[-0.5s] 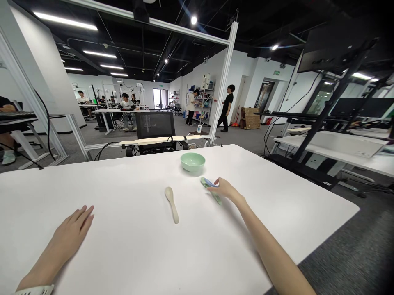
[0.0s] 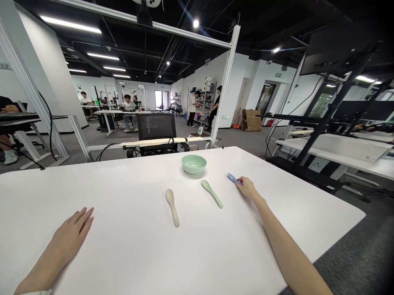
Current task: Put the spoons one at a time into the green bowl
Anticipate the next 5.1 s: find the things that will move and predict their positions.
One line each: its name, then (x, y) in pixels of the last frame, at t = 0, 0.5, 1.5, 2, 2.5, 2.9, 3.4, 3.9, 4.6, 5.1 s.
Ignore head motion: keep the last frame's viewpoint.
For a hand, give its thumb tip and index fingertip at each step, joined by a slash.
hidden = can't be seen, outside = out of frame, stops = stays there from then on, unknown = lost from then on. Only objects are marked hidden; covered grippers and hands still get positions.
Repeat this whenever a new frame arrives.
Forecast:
beige spoon: (173, 207) (173, 207) (173, 207) (173, 207) (173, 207) (173, 207) (173, 207) (173, 207) (192, 162) (195, 166)
right hand: (236, 183)/(236, 182) (236, 183)/(235, 183) (236, 182)/(235, 183) (236, 182)/(235, 182) (230, 176)/(229, 172) (214, 184)/(210, 181) (214, 184)/(210, 182) (182, 193)/(182, 192) (195, 166)/(192, 164) (196, 164)/(196, 164)

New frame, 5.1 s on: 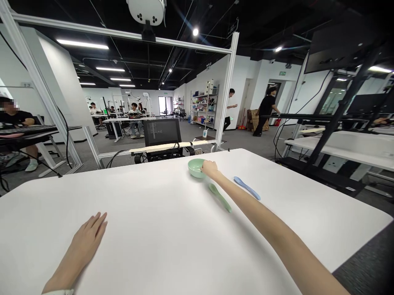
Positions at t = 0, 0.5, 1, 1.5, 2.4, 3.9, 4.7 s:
beige spoon: (201, 170) (203, 171) (203, 171) (203, 170) (221, 175) (214, 194) (214, 194)
green spoon: (220, 197) (220, 197) (220, 197) (220, 197) (220, 197) (182, 210) (183, 210)
left hand: (103, 224)/(104, 215) (104, 225)/(106, 216) (103, 225)/(104, 215) (104, 224)/(104, 215) (104, 224)/(105, 215) (193, 227)/(188, 206) (194, 225)/(190, 204)
right hand: (202, 167)/(202, 168) (223, 180)/(218, 177) (224, 189)/(219, 187) (208, 164)/(205, 162) (219, 181)/(216, 181) (216, 197)/(211, 193) (216, 197)/(211, 192)

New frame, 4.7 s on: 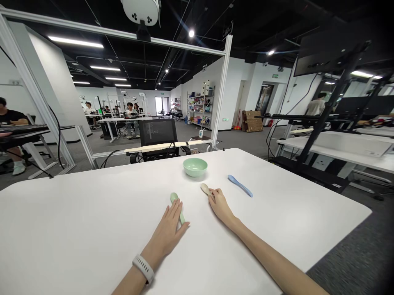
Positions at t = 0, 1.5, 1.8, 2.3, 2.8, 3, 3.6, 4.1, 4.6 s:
beige spoon: (209, 193) (209, 192) (209, 192) (211, 196) (211, 196) (211, 196) (210, 192) (199, 169) (198, 169)
left hand: (189, 223)/(185, 202) (188, 222)/(184, 202) (189, 222)/(183, 202) (147, 209)/(144, 190) (98, 226)/(99, 215) stops
right hand: (211, 195)/(206, 190) (210, 195)/(206, 190) (210, 196)/(206, 191) (217, 183)/(213, 181) (216, 187)/(211, 184) (216, 186)/(211, 184) (214, 196)/(210, 192) (206, 167)/(202, 169) (203, 164)/(203, 164)

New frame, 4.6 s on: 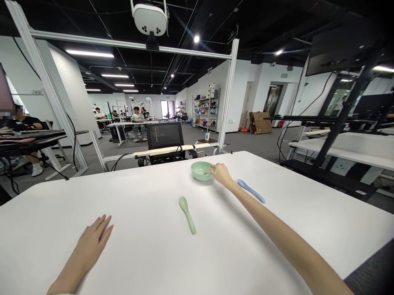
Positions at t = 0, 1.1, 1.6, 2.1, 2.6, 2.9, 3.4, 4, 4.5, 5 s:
beige spoon: (206, 173) (206, 173) (204, 172) (214, 166) (220, 197) (220, 197) (222, 201) stops
green spoon: (187, 214) (187, 214) (187, 214) (187, 214) (187, 214) (187, 214) (187, 214) (187, 214) (185, 209) (226, 184)
blue spoon: (251, 190) (251, 190) (251, 190) (251, 190) (251, 190) (251, 190) (251, 190) (213, 185) (178, 217) (188, 215)
left hand: (109, 228)/(109, 218) (109, 228)/(109, 218) (109, 227)/(109, 218) (109, 227)/(109, 218) (109, 228)/(109, 218) (109, 227)/(109, 218) (109, 227)/(109, 218) (168, 213)/(171, 219) (180, 204)/(173, 222) (184, 207)/(185, 218)
right hand: (212, 168)/(211, 167) (226, 179)/(222, 177) (205, 174)/(207, 172) (215, 168)/(213, 169) (221, 202)/(219, 195) (223, 200)/(219, 197) (234, 190)/(234, 186) (216, 193)/(215, 193) (185, 212)/(185, 205) (229, 190)/(226, 182)

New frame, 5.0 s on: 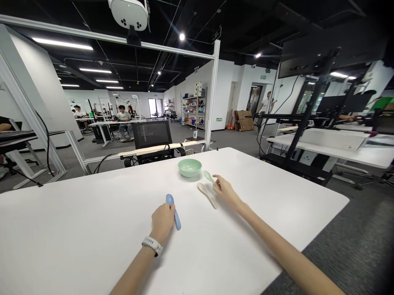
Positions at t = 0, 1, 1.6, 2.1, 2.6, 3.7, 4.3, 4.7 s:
green spoon: (211, 179) (230, 182) stops
left hand: (171, 204)/(173, 215) (173, 203)/(175, 212) (172, 201)/(174, 212) (172, 201)/(172, 210) (156, 201)/(157, 211) (88, 231)/(88, 222) stops
right hand: (213, 185)/(210, 177) (233, 185)/(229, 183) (249, 182)/(236, 178) unknown

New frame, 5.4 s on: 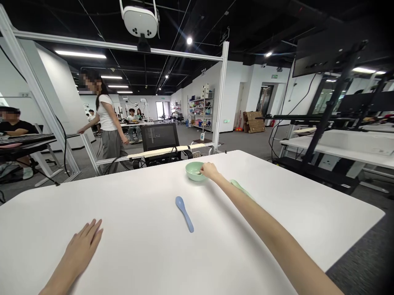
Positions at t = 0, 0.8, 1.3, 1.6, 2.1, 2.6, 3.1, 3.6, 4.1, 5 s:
beige spoon: (200, 172) (202, 173) (202, 173) (200, 172) (203, 163) (241, 171) (242, 178) (219, 182) (217, 187) (237, 188)
green spoon: (241, 188) (241, 188) (241, 188) (241, 188) (241, 188) (241, 188) (239, 188) (215, 194) (214, 195) (218, 201)
right hand: (203, 171)/(201, 173) (221, 192)/(217, 189) (218, 175)/(214, 174) (204, 168)/(204, 170) (206, 166)/(204, 168) (241, 176)/(241, 175) (242, 190)/(243, 188) (219, 197)/(224, 196) (219, 201)/(221, 200) (243, 188)/(242, 191)

